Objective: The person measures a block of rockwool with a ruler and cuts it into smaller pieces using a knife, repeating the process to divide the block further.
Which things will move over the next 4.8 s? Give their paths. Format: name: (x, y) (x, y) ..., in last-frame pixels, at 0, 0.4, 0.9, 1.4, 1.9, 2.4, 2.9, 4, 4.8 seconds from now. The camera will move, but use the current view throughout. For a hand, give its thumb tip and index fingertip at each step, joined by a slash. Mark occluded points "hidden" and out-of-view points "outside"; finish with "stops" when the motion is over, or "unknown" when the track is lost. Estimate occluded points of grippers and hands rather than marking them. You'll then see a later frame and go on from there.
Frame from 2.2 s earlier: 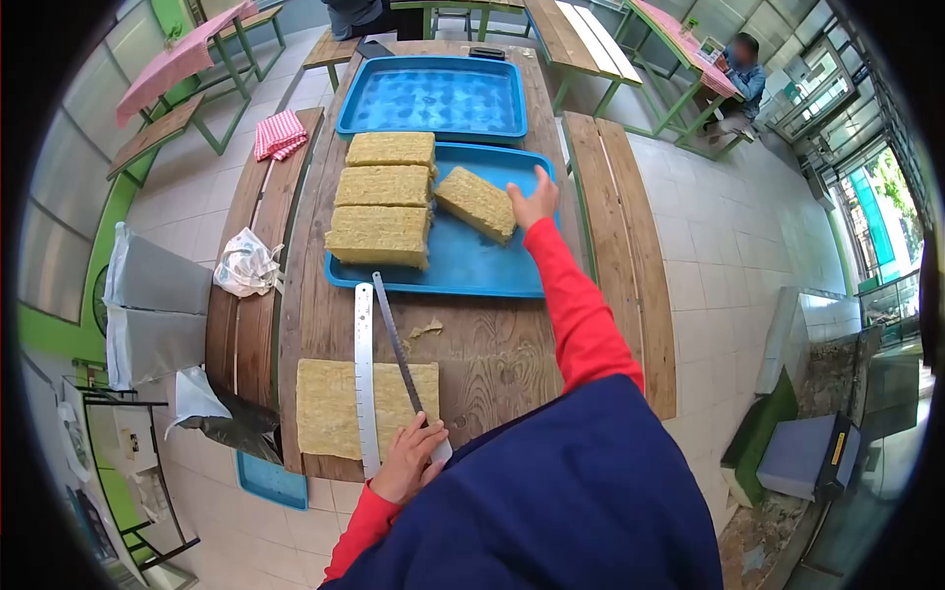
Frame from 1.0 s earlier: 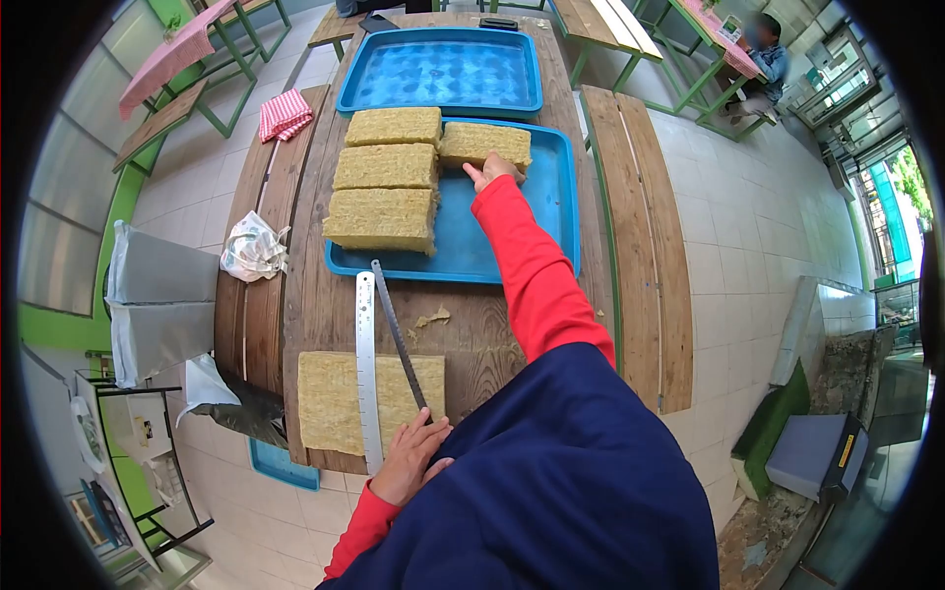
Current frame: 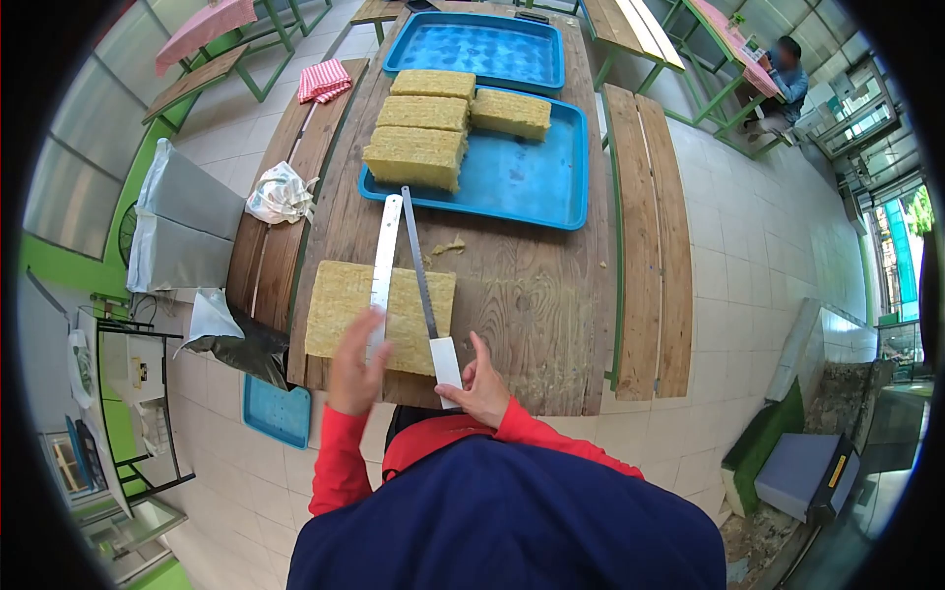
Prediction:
wide yellow rockwool slab: (380, 316) (386, 307) (436, 314) (484, 321) (489, 329) stops
steel ruler: (381, 280) (381, 280) (381, 280) (484, 307) (514, 306) (542, 298) (518, 309) (532, 294) (531, 295)
white-handled saw knife: (425, 295) (430, 308) (552, 292) (509, 317) (527, 305) (531, 293) (555, 277) (555, 252) (550, 256)
left hand: (388, 346)/(384, 316) (324, 314)/(313, 293) (372, 323)/(363, 301) (427, 335)/(412, 312) (463, 383)/(458, 358) (466, 359)/(470, 358) (445, 295)/(449, 300) (522, 367)/(528, 319) (511, 390)/(535, 334)
right hand: (440, 389)/(477, 335) (447, 384)/(456, 347) (524, 388)/(520, 375) (492, 403)/(499, 393) (485, 404)/(487, 392) (529, 388)/(532, 375) (592, 341)/(587, 315) (583, 319)/(589, 301) (582, 320)/(588, 301)

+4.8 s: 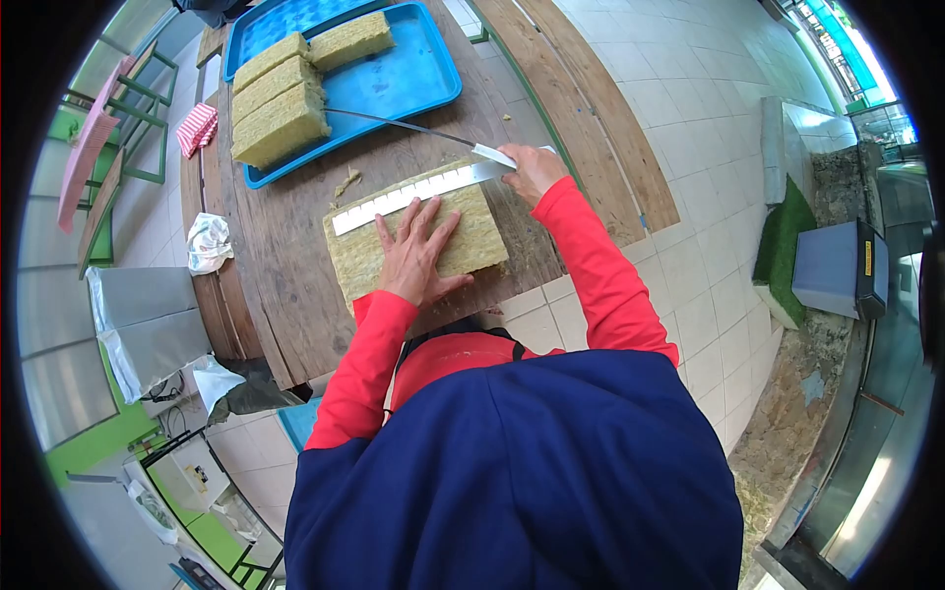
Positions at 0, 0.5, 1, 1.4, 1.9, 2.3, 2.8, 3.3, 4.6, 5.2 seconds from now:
white-handled saw knife: (434, 133) (436, 130) (437, 131) (436, 131) (443, 127) (504, 189) (480, 224) (477, 224) (470, 213) (462, 235)
left hand: (466, 282)/(456, 212) (472, 283)/(453, 207) (474, 262)/(428, 197) (468, 255)/(427, 197) (464, 250)/(422, 194) (453, 244)/(423, 197) (452, 243)/(424, 195) unknown
right hand: (505, 177)/(500, 156) (506, 175)/(501, 154) (505, 175)/(502, 154) (505, 176)/(501, 154) (509, 180)/(510, 157) (521, 287)/(522, 272) (519, 336)/(522, 281) (520, 342)/(520, 284) (521, 330)/(516, 263) (513, 342)/(500, 278)

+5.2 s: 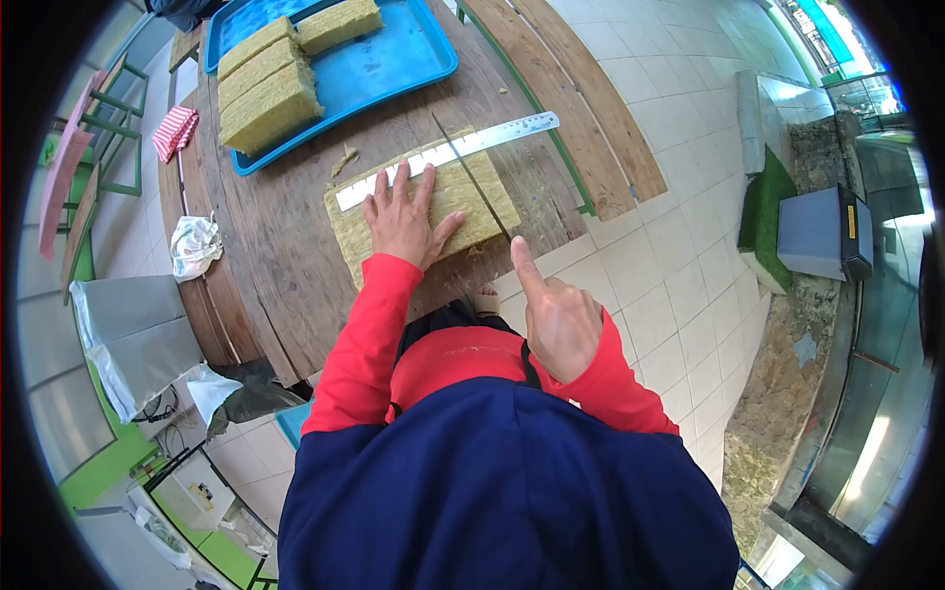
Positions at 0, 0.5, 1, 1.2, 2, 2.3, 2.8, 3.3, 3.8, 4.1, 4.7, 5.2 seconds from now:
white-handled saw knife: (483, 196) (489, 196) (488, 191) (490, 195) (465, 187) (468, 192) (454, 183) (443, 193) (434, 191) (425, 194) (422, 203) (405, 201)
right hand: (541, 302)/(526, 237) (556, 305)/(538, 239) (552, 300)/(533, 236) (554, 303)/(537, 241) (531, 285)/(510, 231) (534, 294)/(511, 235) (514, 273)/(491, 214) (509, 288)/(486, 227) (495, 280)/(473, 222) (491, 280)/(468, 223) (483, 290)/(462, 231) (475, 282)/(449, 225)

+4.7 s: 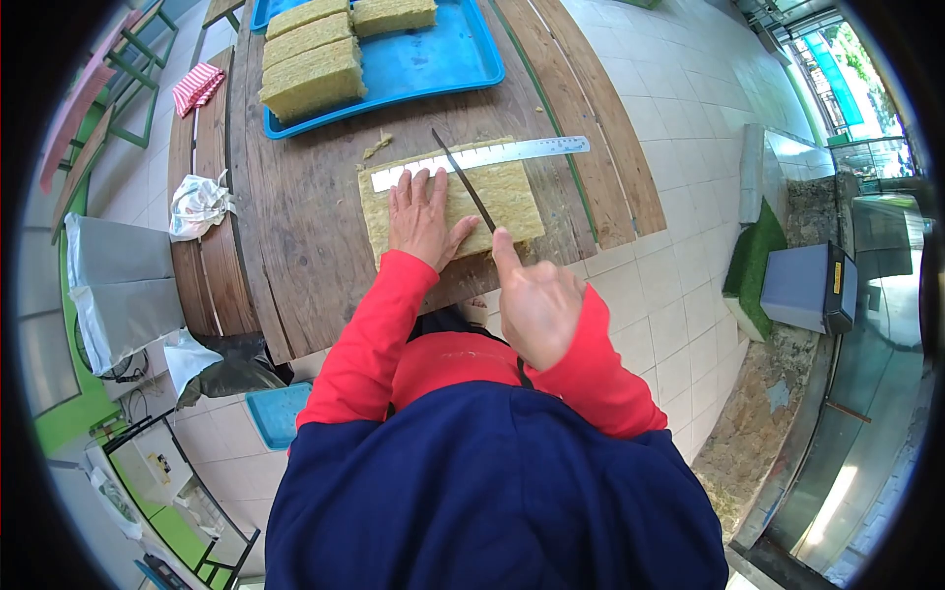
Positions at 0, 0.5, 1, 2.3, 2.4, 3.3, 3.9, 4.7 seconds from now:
white-handled saw knife: (474, 196) (457, 191) (458, 202) (430, 194) (426, 189) (410, 202) (402, 200) (392, 193)
right hand: (518, 287)/(506, 229) (511, 279)/(496, 221) (510, 297)/(495, 235) (477, 268)/(466, 219) (480, 271)/(466, 220) (455, 280)/(443, 226) (456, 276)/(442, 229) (450, 268)/(432, 220)

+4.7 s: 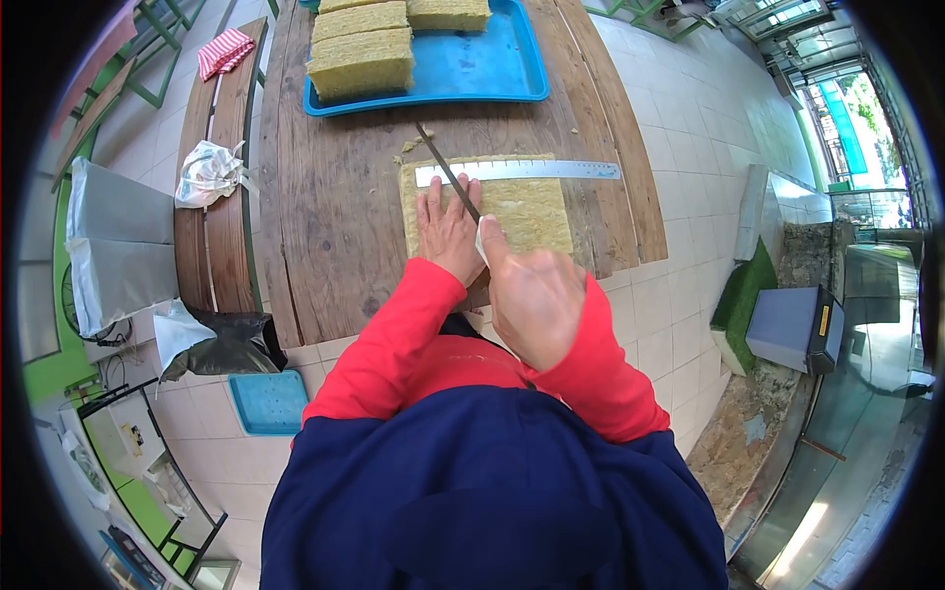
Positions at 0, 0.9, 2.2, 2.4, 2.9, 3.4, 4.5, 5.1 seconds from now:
steel ruler: (520, 170) (518, 170) (516, 171) (514, 170) (506, 174) (496, 177) (492, 174) (489, 173)
white-handled saw knife: (461, 192) (453, 202) (523, 135) (520, 135) (505, 134) (497, 137) (513, 127) (510, 132)
right hand: (509, 274)/(495, 225) (504, 280)/(504, 235) (590, 182)/(586, 154) (588, 182)/(584, 158) (575, 179)/(577, 162) (570, 179)/(571, 164) (579, 177)/(578, 157) (578, 179)/(578, 160)

